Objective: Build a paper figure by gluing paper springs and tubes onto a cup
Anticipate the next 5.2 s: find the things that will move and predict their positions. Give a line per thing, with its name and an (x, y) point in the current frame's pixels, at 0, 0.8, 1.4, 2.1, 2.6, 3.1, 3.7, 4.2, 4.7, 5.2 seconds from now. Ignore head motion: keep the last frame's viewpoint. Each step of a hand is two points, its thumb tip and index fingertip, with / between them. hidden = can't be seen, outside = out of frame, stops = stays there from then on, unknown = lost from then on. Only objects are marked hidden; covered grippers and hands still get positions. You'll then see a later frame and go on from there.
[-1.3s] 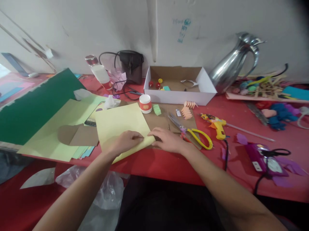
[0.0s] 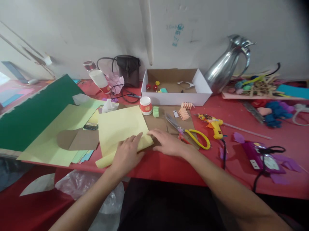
pale yellow paper sheet: (123, 132) (126, 141) (129, 144) hidden hidden (75, 122) stops
small white cardboard tube: hidden (155, 133) (157, 129) (159, 124) (159, 124) (159, 124) (159, 124) (160, 125) (155, 124) (128, 97)
red and yellow handled scissors: (185, 134) (185, 134) (185, 134) (180, 131) (182, 133) (196, 134) (220, 138) (223, 134) (223, 134) (203, 137)
yellow hot glue gun: (215, 126) (215, 126) (215, 126) (215, 126) (215, 126) (215, 126) (215, 126) (214, 120) (225, 115) (225, 115)
left hand: (142, 150)/(142, 134) (137, 159)/(137, 149) (106, 147)/(102, 140) unknown
right hand: (154, 150)/(146, 137) (156, 137)/(152, 131) (164, 130)/(150, 119) (185, 137)/(180, 127) (193, 146)/(188, 133) (197, 149)/(189, 131) (210, 155)/(208, 142) (216, 125)/(217, 117) (189, 127)/(189, 125) (209, 155)/(201, 142)

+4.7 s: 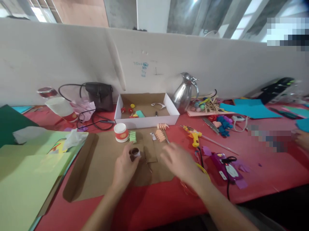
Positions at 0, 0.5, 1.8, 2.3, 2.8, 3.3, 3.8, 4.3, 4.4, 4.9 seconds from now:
small white cardboard tube: (135, 154) (102, 126) stops
red and yellow handled scissors: (197, 170) (181, 163) (187, 160) stops
red and white paper cup: (121, 132) (121, 132) (121, 132) (121, 132) (121, 132) (121, 132) (120, 133) (118, 131) (113, 121) (138, 102)
green paper spring: (133, 137) (133, 137) (132, 136) (133, 141) (137, 144) (137, 108) (147, 117) stops
peach paper spring: (162, 126) (162, 126) (162, 126) (161, 127) (158, 116) (156, 106) (152, 111) stops
peach paper spring: (160, 135) (160, 135) (160, 135) (159, 135) (158, 132) (153, 108) (153, 118) stops
left hand: (137, 156)/(132, 143) (106, 128)/(99, 121) (134, 144)/(135, 139) (130, 150)/(133, 143) (132, 152)/(136, 146) (133, 111)/(136, 107) (122, 134)/(121, 120) (123, 132)/(114, 124) (119, 123)/(110, 117) (142, 106)/(136, 101)
right hand: (168, 153)/(167, 150) (191, 178)/(182, 165) (164, 150)/(159, 147) (161, 138)/(159, 129) (156, 137)/(156, 130) (153, 108)/(152, 106) (156, 108)/(155, 107) (138, 157)/(133, 148) (137, 159)/(131, 151) (131, 165)/(126, 163)

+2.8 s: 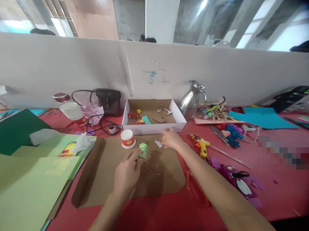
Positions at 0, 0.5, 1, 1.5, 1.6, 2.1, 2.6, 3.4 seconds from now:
red and white paper cup: (127, 139) (127, 139) (127, 137) (125, 136) (121, 126) (145, 107) (149, 113) (146, 128)
green paper spring: (143, 150) (144, 114) (154, 123) (154, 123) (154, 123) (154, 123) (154, 123) hidden
peach paper spring: (164, 121) (162, 111) (159, 116) stops
peach paper spring: (164, 139) (161, 115) (159, 124) (159, 124) (159, 124) (159, 124) (159, 124) hidden
left hand: (139, 159)/(143, 152) (140, 117)/(143, 113) (130, 140)/(128, 125) (131, 139)/(122, 130) (128, 130)/(119, 123) (149, 112)/(143, 106) (149, 114)/(143, 103) (74, 222)/(68, 204)
right hand: (163, 144)/(162, 137) (160, 115)/(159, 112) (163, 116)/(163, 114) (145, 165)/(140, 155) (143, 167)/(138, 158) (137, 172)/(132, 170) (140, 177)/(136, 175) (173, 195)/(167, 178)

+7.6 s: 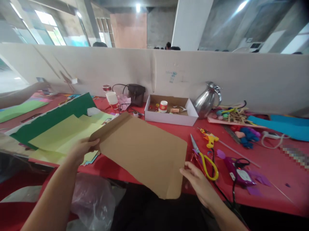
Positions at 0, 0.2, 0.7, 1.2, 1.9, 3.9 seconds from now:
red and yellow handled scissors: (199, 155) (199, 155) (199, 155) (199, 155) (199, 155) (187, 184)
large brown cardboard sheet: (141, 153) (142, 154) (141, 155) (141, 151) (145, 156) (130, 157)
left hand: (104, 139)/(101, 140) (102, 154)/(99, 152) (109, 158)/(104, 155) (111, 153)/(102, 143) (103, 169)/(100, 164) (111, 191)/(107, 185)
right hand: (179, 169)/(178, 169) (179, 165)/(181, 159) (174, 169)/(178, 157) (173, 168)/(177, 158) (187, 154)/(186, 148) (194, 197)/(185, 201)

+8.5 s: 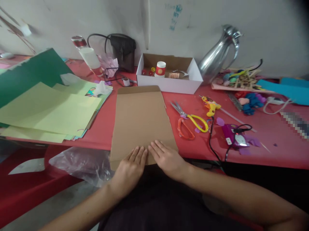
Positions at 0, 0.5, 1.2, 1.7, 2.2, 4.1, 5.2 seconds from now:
red and yellow handled scissors: (186, 118) (186, 118) (186, 118) (186, 118) (186, 118) (159, 183) (147, 179)
large brown cardboard sheet: (141, 126) (140, 120) (141, 119) (141, 113) (142, 114) (123, 123) (120, 127)
left hand: (138, 162)/(147, 152) (136, 153)/(146, 153) (133, 150)/(138, 152) (135, 144)/(134, 143) (134, 146)/(146, 145) (112, 163)/(113, 166) (116, 164)/(117, 166)
right hand: (156, 156)/(149, 147) (158, 149)/(153, 151) unknown

